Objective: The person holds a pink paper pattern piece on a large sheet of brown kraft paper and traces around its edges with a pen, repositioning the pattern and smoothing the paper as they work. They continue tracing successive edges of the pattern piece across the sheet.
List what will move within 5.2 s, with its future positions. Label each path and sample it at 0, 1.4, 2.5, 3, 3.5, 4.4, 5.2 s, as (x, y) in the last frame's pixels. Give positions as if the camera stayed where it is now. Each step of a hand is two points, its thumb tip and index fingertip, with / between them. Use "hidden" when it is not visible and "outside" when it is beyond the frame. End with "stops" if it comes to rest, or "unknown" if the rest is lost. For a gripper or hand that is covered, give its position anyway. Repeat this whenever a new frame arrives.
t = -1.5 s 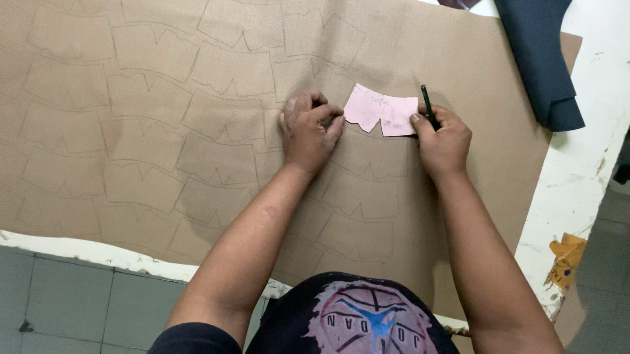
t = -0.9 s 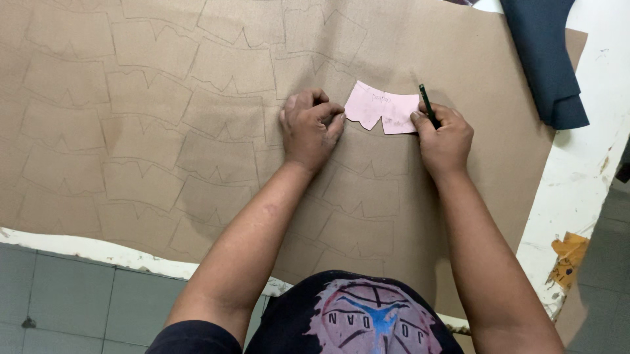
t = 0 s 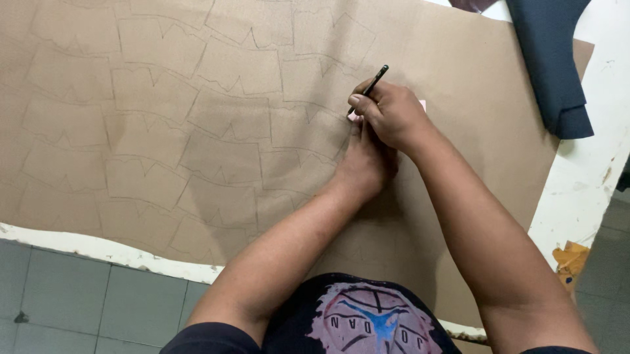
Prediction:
pink paper pattern piece: (388, 111) (390, 112) (397, 111) (398, 113) (399, 115) (397, 138) (458, 110)
dark green pen: (368, 89) (456, 116) (414, 129) (392, 138) (381, 136) (443, 162) (491, 123)
left hand: (394, 149)/(390, 118) (390, 138)/(396, 126) (409, 86)/(388, 124) (412, 85)/(393, 119) (408, 79)/(391, 116) (409, 135)/(407, 128) (280, 271)/(279, 261)
right hand: (353, 98)/(354, 97) (439, 114)/(438, 115) (396, 124)/(396, 123) (376, 135)/(379, 131) (359, 130)/(359, 126) (432, 157)/(425, 160) (481, 132)/(501, 114)

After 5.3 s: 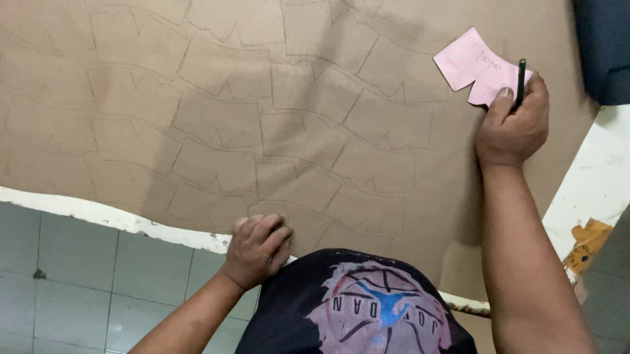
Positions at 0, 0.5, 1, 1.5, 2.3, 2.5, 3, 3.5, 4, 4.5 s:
pink paper pattern piece: (483, 71) (478, 68) (475, 68) (470, 71) (423, 29) (419, 26) stops
dark green pen: (520, 85) (515, 81) (512, 81) (508, 86) (492, 19) (479, 25) (470, 44) stops
left hand: (289, 242)/(290, 230) (333, 236)/(327, 208) (335, 226)/(347, 191) (368, 158)/(372, 132) (370, 36)/(367, 27) stops
right hand: (508, 101)/(534, 79) (503, 93)/(528, 74) (499, 92)/(525, 71) (492, 93)/(520, 77) (459, 33)/(470, 32) (456, 39)/(468, 20) (454, 68)/(463, 42) (456, 65)/(461, 40) (454, 66)/(459, 39) (454, 60)/(461, 33)

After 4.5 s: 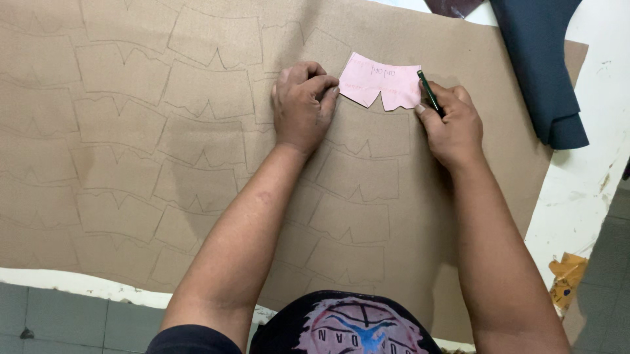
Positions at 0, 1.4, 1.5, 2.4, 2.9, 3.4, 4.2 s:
pink paper pattern piece: (381, 81) (378, 80) (373, 77) (382, 79) (386, 81) (395, 85) (392, 82)
dark green pen: (429, 92) (409, 22) (381, 53) (414, 40) (461, 64) (446, 100) (410, 87)
left hand: (337, 91)/(336, 88) (405, 134)/(395, 90) (404, 133)/(396, 89) (404, 133)/(398, 89) (393, 106)/(396, 89) (409, 62)/(390, 88) (406, 36)/(384, 91)
right hand: (419, 107)/(423, 83) (401, 45)/(409, 51) (369, 60)/(374, 62) (401, 43)/(404, 43) (445, 61)/(448, 63) (431, 100)/(435, 98) (392, 86)/(400, 83)

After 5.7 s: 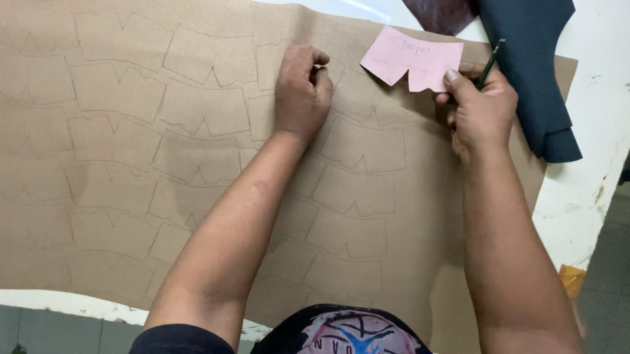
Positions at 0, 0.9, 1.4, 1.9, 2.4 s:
pink paper pattern piece: (411, 60) (385, 50) stops
dark green pen: (488, 67) (434, 59) (448, 65) (442, 66) (442, 40)
left hand: (322, 72)/(324, 64) (341, 62)/(342, 54) (341, 62)/(338, 53) (339, 64)/(341, 58) (342, 66)/(343, 58)
right hand: (449, 73)/(453, 69) (417, 73)/(430, 55) (425, 77)/(431, 59) (418, 74)/(428, 57) (404, 63)/(423, 55)

